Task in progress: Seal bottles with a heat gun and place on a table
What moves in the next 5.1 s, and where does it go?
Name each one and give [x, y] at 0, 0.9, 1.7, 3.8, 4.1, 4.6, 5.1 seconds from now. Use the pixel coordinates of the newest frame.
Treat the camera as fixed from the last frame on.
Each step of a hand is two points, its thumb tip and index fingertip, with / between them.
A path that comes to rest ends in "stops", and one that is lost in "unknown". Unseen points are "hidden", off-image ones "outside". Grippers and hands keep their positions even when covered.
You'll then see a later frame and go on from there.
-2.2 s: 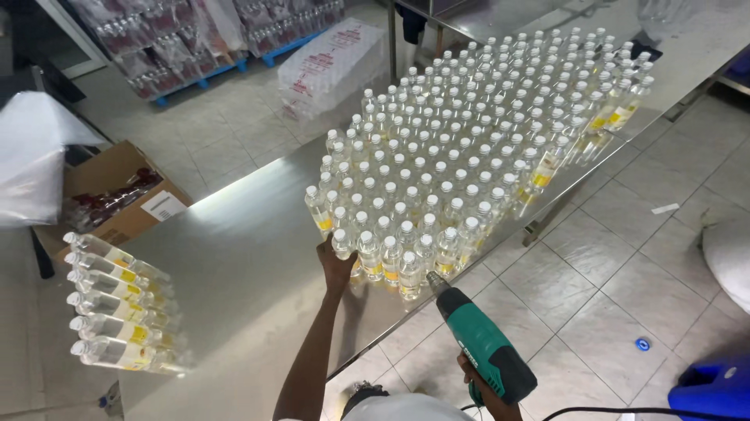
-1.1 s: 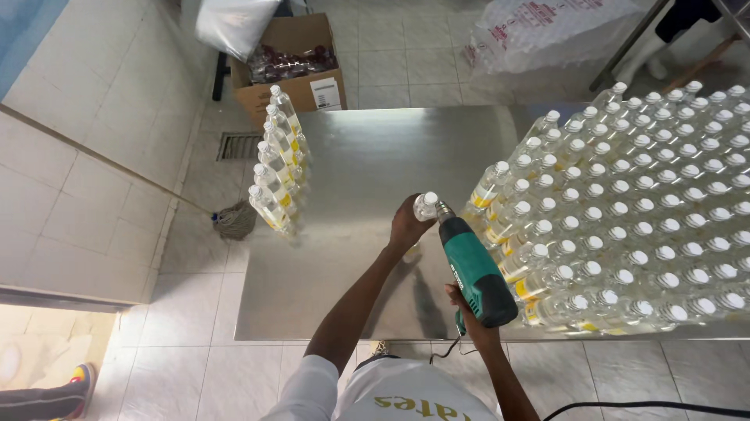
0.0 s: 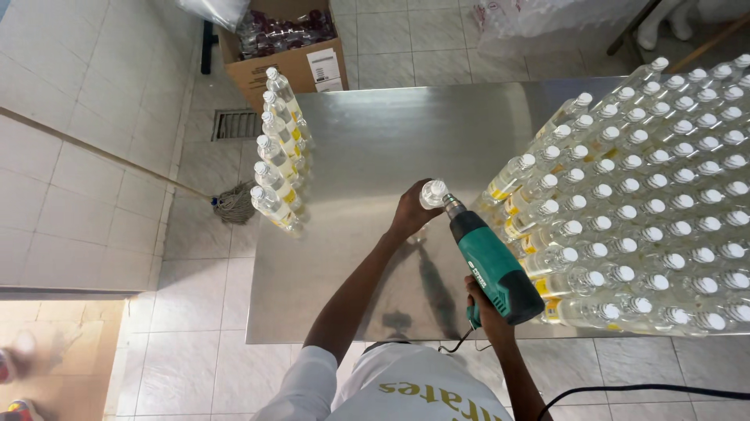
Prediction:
green and black heat gun: [492, 267] [600, 348] outside [558, 330] [540, 311] [539, 302] [541, 302]
clear bottle with yellow label: [430, 200] [446, 220] [504, 208] [488, 189] [469, 203] [464, 206] [462, 206]
left hand: [447, 208]/[434, 180] [460, 228]/[450, 200] [515, 216]/[505, 185] [494, 204]/[488, 174] [476, 215]/[470, 185] [473, 220]/[465, 190] [470, 216]/[463, 187]
right hand: [468, 282]/[467, 284] [552, 344]/[561, 341] [562, 420]/[564, 418] [520, 336]/[524, 331] [505, 330]/[510, 322] [510, 319]/[509, 318] [512, 324]/[514, 319]

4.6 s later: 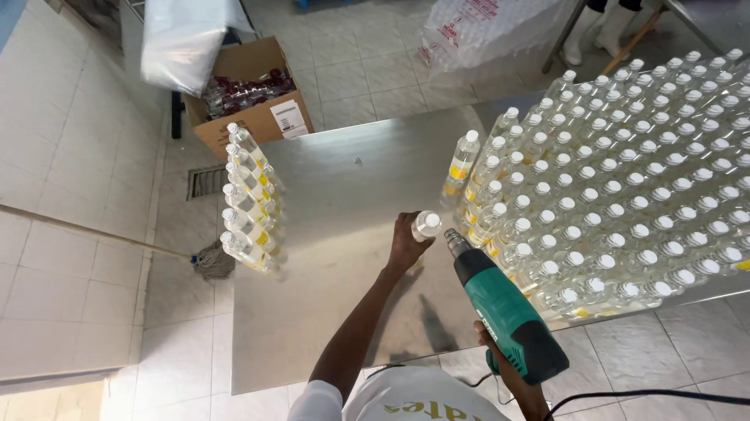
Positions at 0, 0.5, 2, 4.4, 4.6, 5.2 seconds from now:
green and black heat gun: [504, 309] [506, 309] [506, 304] outside outside [556, 378]
clear bottle with yellow label: [423, 229] [419, 229] [418, 236] [436, 189] stops
left hand: [435, 241]/[421, 214] [430, 237]/[417, 211] [421, 245]/[411, 218] [431, 230]/[415, 202] [434, 276]/[430, 250] [425, 337]/[426, 327]
right hand: [479, 331]/[480, 331] [483, 335]/[487, 330] [482, 333]/[490, 337] outside outside [530, 402]/[556, 388]

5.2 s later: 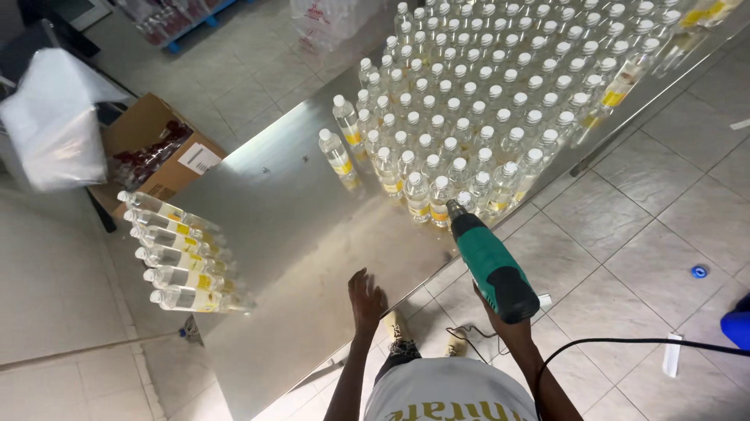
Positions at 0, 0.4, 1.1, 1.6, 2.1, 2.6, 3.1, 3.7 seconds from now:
green and black heat gun: [490, 263] [493, 257] [486, 247] [473, 249] [455, 247] [464, 244] [444, 234] [444, 245]
clear bottle with yellow label: [418, 198] [418, 198] [418, 198] [418, 198] [418, 198] [413, 199] [407, 202] [403, 203]
left hand: [375, 285]/[371, 277] [366, 286]/[358, 273] [373, 252]/[372, 234] [372, 243]/[370, 226] [396, 204]/[389, 181] [428, 211]/[408, 187] [422, 214]/[405, 193] [416, 218]/[399, 194]
right hand: [475, 293]/[496, 272] [470, 295]/[484, 281] [465, 270]/[484, 263] [450, 274]/[457, 285] [444, 281]/[456, 267] [449, 276]/[451, 264] [424, 260]/[438, 256] [424, 275]/[445, 262]

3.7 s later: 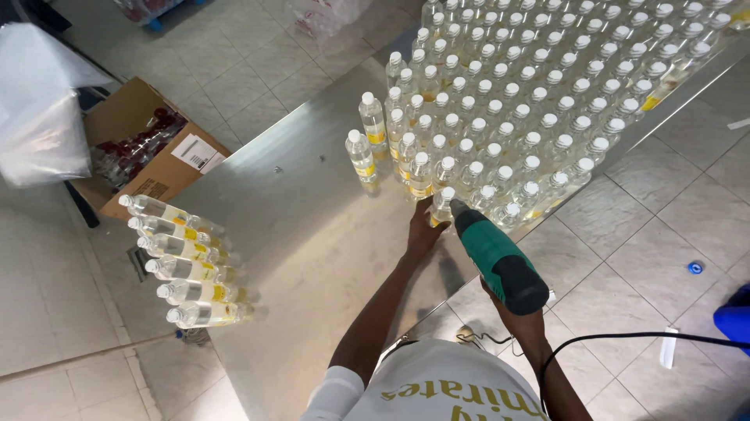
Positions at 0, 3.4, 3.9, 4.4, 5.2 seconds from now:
green and black heat gun: [498, 257] [519, 291] [501, 250] [478, 231] [476, 233]
clear bottle with yellow label: [441, 207] [184, 204] stops
left hand: [452, 223]/[433, 196] [437, 188]/[414, 167] [435, 188]/[412, 167] [432, 191]/[412, 167] [429, 201]/[410, 174]
right hand: [479, 289]/[497, 274] [492, 305]/[511, 290] [488, 277]/[495, 270] [459, 257]/[468, 267] [454, 257]/[467, 269]

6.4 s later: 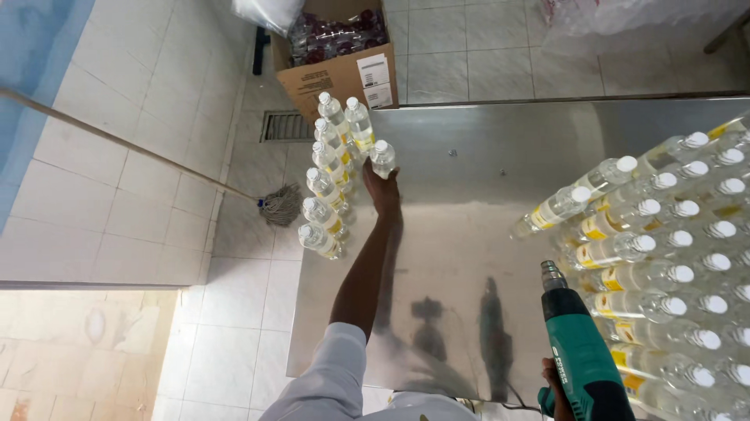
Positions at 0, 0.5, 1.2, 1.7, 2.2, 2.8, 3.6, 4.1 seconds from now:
green and black heat gun: [584, 357] [583, 364] outside outside outside [622, 420] [602, 415] [604, 411]
clear bottle with yellow label: [382, 160] [357, 143] [363, 146] stops
clear bottle with yellow label: [615, 249] [615, 249] [615, 249] [613, 256] [567, 299] [569, 295] [563, 306] [574, 307]
left hand: [399, 170]/[370, 155] [372, 150]/[343, 143] [525, 257]/[523, 232] [624, 280]/[615, 242] [573, 321]/[577, 283] [582, 327]/[567, 280] [575, 329]/[554, 298] [575, 332]/[561, 293]
right hand: [564, 369]/[562, 353] [557, 372]/[567, 372] outside outside outside outside outside/[604, 420] outside/[569, 417]

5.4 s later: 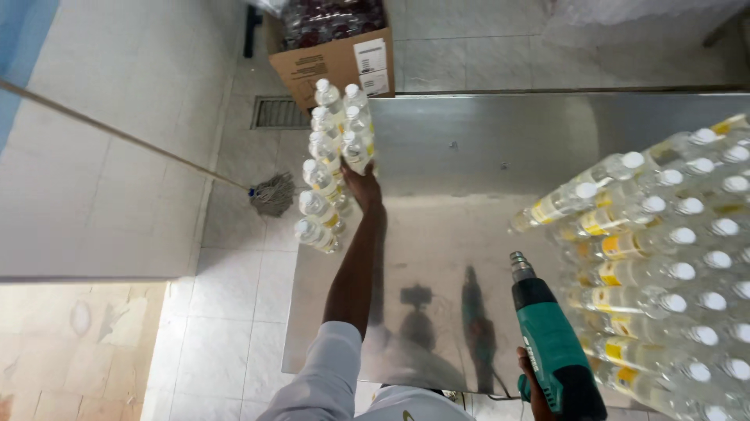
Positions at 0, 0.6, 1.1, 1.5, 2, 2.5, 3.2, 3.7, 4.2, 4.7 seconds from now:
green and black heat gun: hidden outside outside outside outside outside outside outside [590, 416] [579, 379]
clear bottle with yellow label: [690, 402] [690, 402] [674, 386] [684, 396] [669, 404] [657, 394] [646, 389] [591, 346] [387, 210] [352, 174]
left hand: [373, 160]/[340, 154] [521, 293]/[514, 265] [663, 404]/[644, 358] [692, 412]/[670, 369] [666, 414]/[671, 371] [650, 407]/[656, 363] [638, 395]/[662, 361] [590, 354]/[587, 310] [397, 214]/[371, 195] [362, 178]/[331, 168]

